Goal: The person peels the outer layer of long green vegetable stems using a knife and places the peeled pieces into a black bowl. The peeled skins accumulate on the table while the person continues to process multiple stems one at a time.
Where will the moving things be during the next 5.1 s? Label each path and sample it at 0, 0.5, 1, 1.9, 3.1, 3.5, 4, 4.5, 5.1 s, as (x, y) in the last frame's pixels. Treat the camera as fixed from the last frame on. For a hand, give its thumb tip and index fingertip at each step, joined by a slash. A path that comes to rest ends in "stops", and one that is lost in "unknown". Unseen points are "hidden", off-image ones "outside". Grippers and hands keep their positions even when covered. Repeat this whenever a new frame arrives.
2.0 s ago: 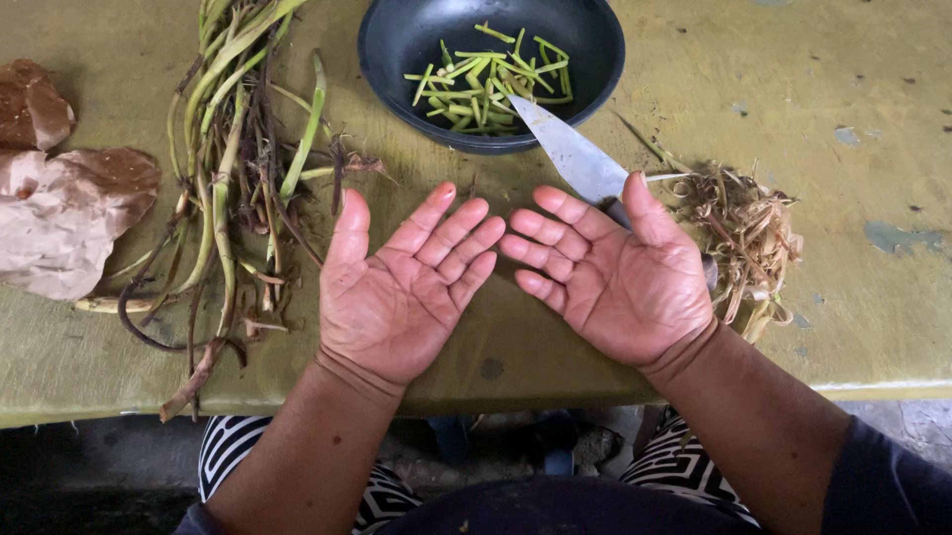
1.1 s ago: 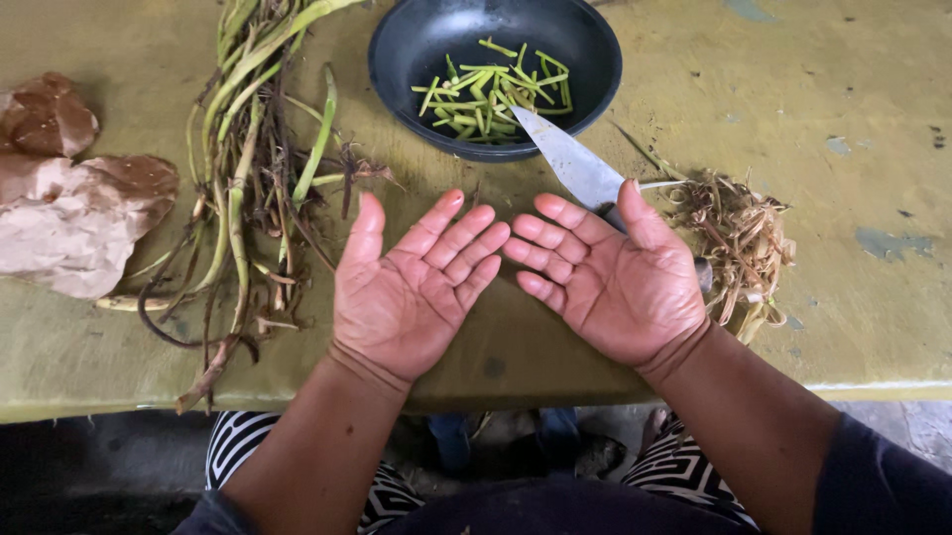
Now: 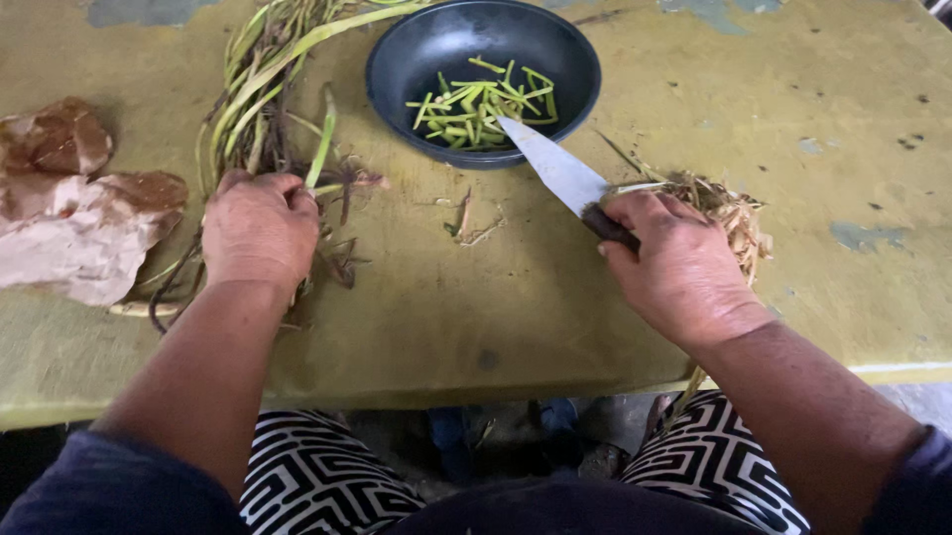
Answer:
kitchen knife with dark handle: (586, 196) (583, 201) (587, 187) (508, 279) (531, 248) (517, 230) (524, 227) (544, 223) (538, 248)
long green vegetable stem: (312, 178) (288, 179) (198, 159) (314, 204) (402, 197) (394, 184) (410, 172) (403, 190) (406, 213)
left hand: (301, 189)/(295, 179) (285, 160)/(271, 174) (176, 136)/(177, 149) (313, 193)/(327, 218) (486, 273)/(495, 278) (490, 262)/(497, 269) (492, 263)/(501, 266) (480, 260)/(490, 263) (478, 293)/(486, 285)
right hand: (608, 250)/(616, 209) (600, 242)/(608, 209) (579, 218)/(596, 194) (479, 319)/(471, 319) (506, 282)/(507, 291) (497, 270)/(506, 282) (507, 269)/(503, 276) (528, 259)/(530, 267) (526, 279)/(531, 293)

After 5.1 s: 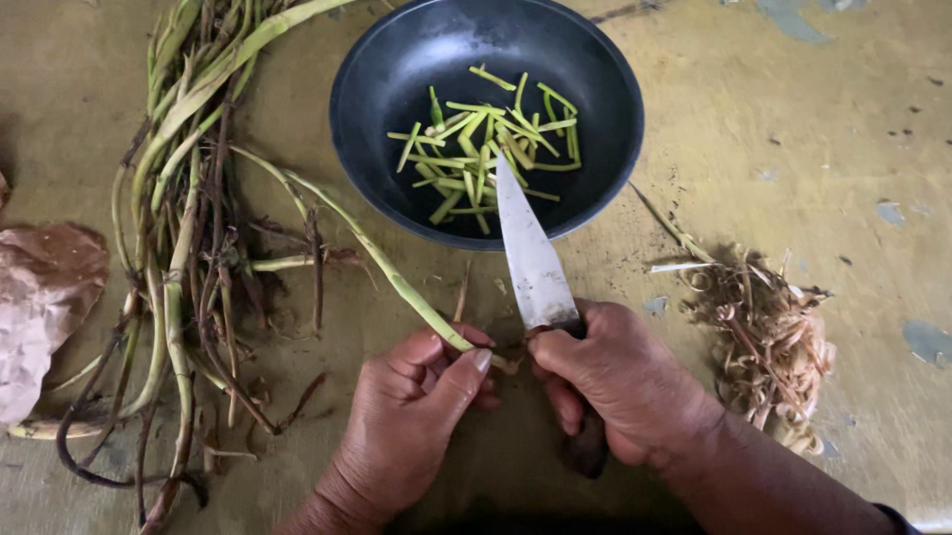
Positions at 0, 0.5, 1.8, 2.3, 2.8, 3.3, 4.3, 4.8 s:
kitchen knife with dark handle: (547, 308) (547, 291) (517, 221) (521, 220) (507, 223) (519, 225) (518, 255) (550, 242)
long green vegetable stem: (390, 273) (375, 268) (405, 188) (421, 180) (422, 181) (425, 181) (371, 205) (391, 208)
left hand: (478, 363)/(487, 350) (457, 355)/(469, 342) (477, 266)/(496, 240) (493, 284)/(502, 240) (491, 296)/(499, 268) (492, 293)/(501, 242) (442, 251)/(452, 236) (451, 256)/(437, 245)
right hand: (535, 344)/(540, 361) (528, 320)/(534, 336) (495, 264)/(478, 254) (498, 255)/(488, 245) (493, 259)/(507, 272) (509, 256)/(511, 262) (481, 258)/(478, 277) (513, 258)/(510, 267)

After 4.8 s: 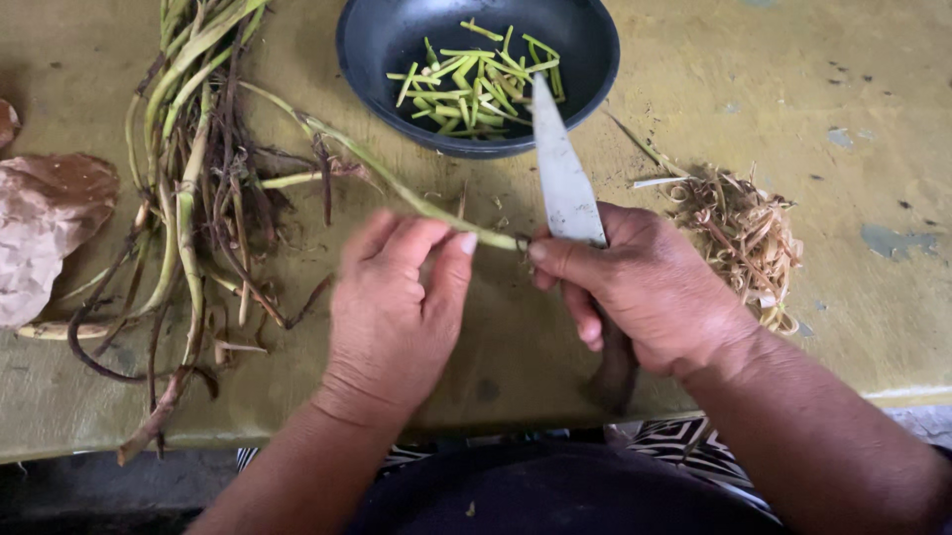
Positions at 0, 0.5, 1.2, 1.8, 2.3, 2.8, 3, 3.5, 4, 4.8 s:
kitchen knife with dark handle: (579, 232) (590, 215) (524, 272) (529, 266) (552, 256) (591, 234) (580, 230) (539, 262) (532, 275) (538, 260)
long green vegetable stem: (405, 195) (406, 288) (424, 296) (427, 300) (429, 304) (435, 303) (446, 310) (445, 296) (448, 302) (462, 320)
left hand: (470, 247)/(453, 235) (495, 283)/(495, 271) (494, 282)/(507, 247) (489, 297)/(504, 253) (487, 294)/(505, 247) (487, 289)/(505, 250) (480, 269)/(494, 237) (500, 265)/(502, 221) (495, 267)/(513, 231) (495, 262)/(505, 247)
right hand: (539, 249)/(534, 258) (556, 216)/(569, 257) (516, 277)/(535, 196) (542, 273)/(517, 225) (552, 256)/(523, 231) (592, 227)/(569, 207) (589, 224)/(556, 208) (556, 259)/(515, 235) (538, 277)/(511, 228) (546, 266)/(517, 236)

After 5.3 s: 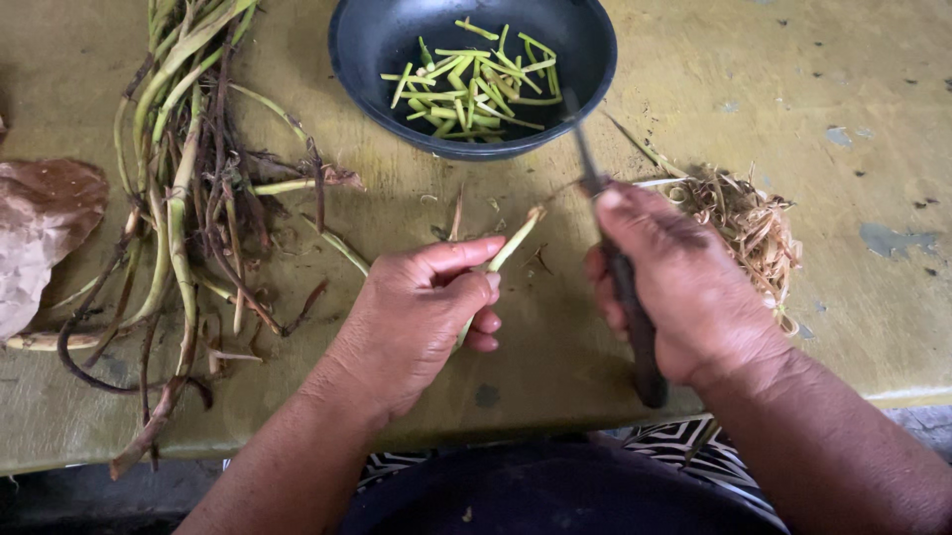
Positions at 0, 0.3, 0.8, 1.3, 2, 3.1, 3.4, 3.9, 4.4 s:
kitchen knife with dark handle: (608, 226) (602, 234) (549, 255) (569, 250) (541, 263) (543, 252) (545, 252) (601, 231) (621, 223)
long green vegetable stem: (451, 334) (450, 334) (418, 305) (405, 298) (453, 321) (477, 327) (474, 330) (466, 326) (478, 326)
left hand: (496, 279)/(507, 248) (495, 281)/(507, 250) (481, 282)/(492, 241) (468, 281)/(485, 247) (500, 248)/(507, 225) (507, 237)/(516, 251) (505, 240)/(512, 253) (495, 237)/(499, 250) (517, 242)/(523, 247)
right hand: (613, 203)/(588, 197) (606, 210)/(577, 203) (557, 265)/(533, 226) (581, 252)/(554, 236) (559, 255)/(510, 229) (558, 245)/(519, 271) (558, 253)/(517, 258) (610, 217)/(570, 210) (600, 215)/(584, 228)

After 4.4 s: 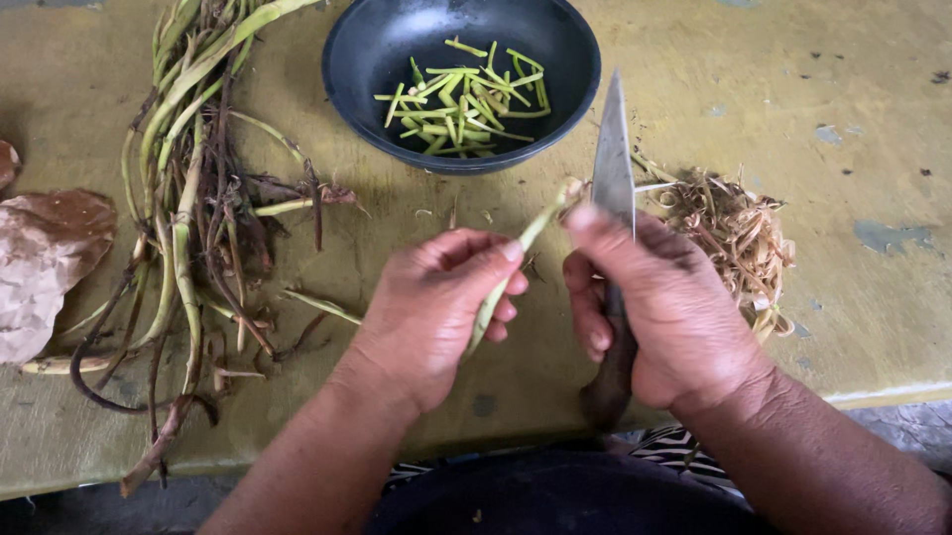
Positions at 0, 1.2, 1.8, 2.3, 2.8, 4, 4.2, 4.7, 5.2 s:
kitchen knife with dark handle: (613, 230) (607, 244) (626, 248) (545, 266) (551, 266) (555, 273) (549, 273) (555, 263) (567, 248)
long green vegetable stem: (476, 336) (477, 341) (440, 331) (426, 323) (411, 314) (403, 313) (406, 311) (429, 320) (423, 317)
left hand: (512, 252)/(519, 257) (544, 264)/(548, 274) (491, 238)/(498, 244) (485, 243)/(496, 249) (474, 250)/(489, 256) (463, 245)/(470, 250) (469, 245)/(478, 243) (481, 261)/(493, 277) (477, 270)/(482, 288)
right hand: (592, 224)/(577, 237) (572, 262)/(562, 284) (669, 185)/(589, 225) (549, 276)/(534, 221) (556, 274)/(541, 216) (571, 273)/(540, 222) (563, 275)/(527, 234) (559, 267)/(534, 206) (570, 265)/(546, 217)

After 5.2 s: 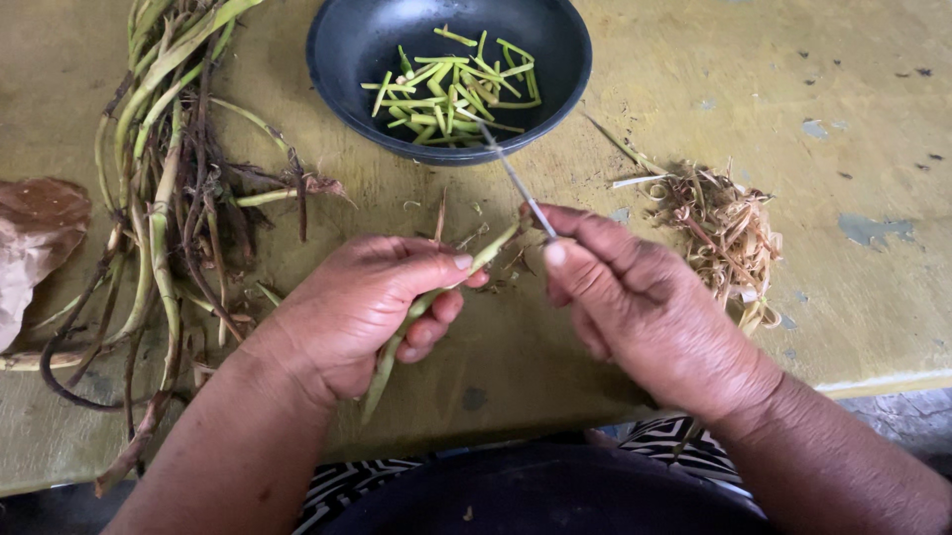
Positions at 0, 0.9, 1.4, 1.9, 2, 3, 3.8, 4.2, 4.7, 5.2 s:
kitchen knife with dark handle: (556, 244) (546, 252) (547, 250) (569, 234) (570, 232) (548, 254) (575, 239) (537, 275) (541, 290) (564, 274)
long green vegetable stem: (412, 314) (419, 315) (436, 312) (448, 313) (444, 304) (366, 262) (364, 256) stops
left hand: (466, 265)/(472, 284) (480, 264)/(484, 284) (473, 254)/(486, 290) (471, 258)/(486, 285) (478, 257)/(487, 279) (475, 255)/(465, 238) (467, 250)/(464, 228) (459, 254)/(462, 228) (458, 260)/(471, 229) (458, 257)/(468, 241)
right hand: (560, 260)/(536, 212) (547, 261)/(524, 218) (551, 266)/(531, 220) (573, 238)/(558, 272) (586, 245)/(551, 229) (549, 267)/(540, 217) (571, 247)/(555, 216) (535, 290)/(534, 211) (545, 302)/(539, 231) (576, 263)/(536, 221)

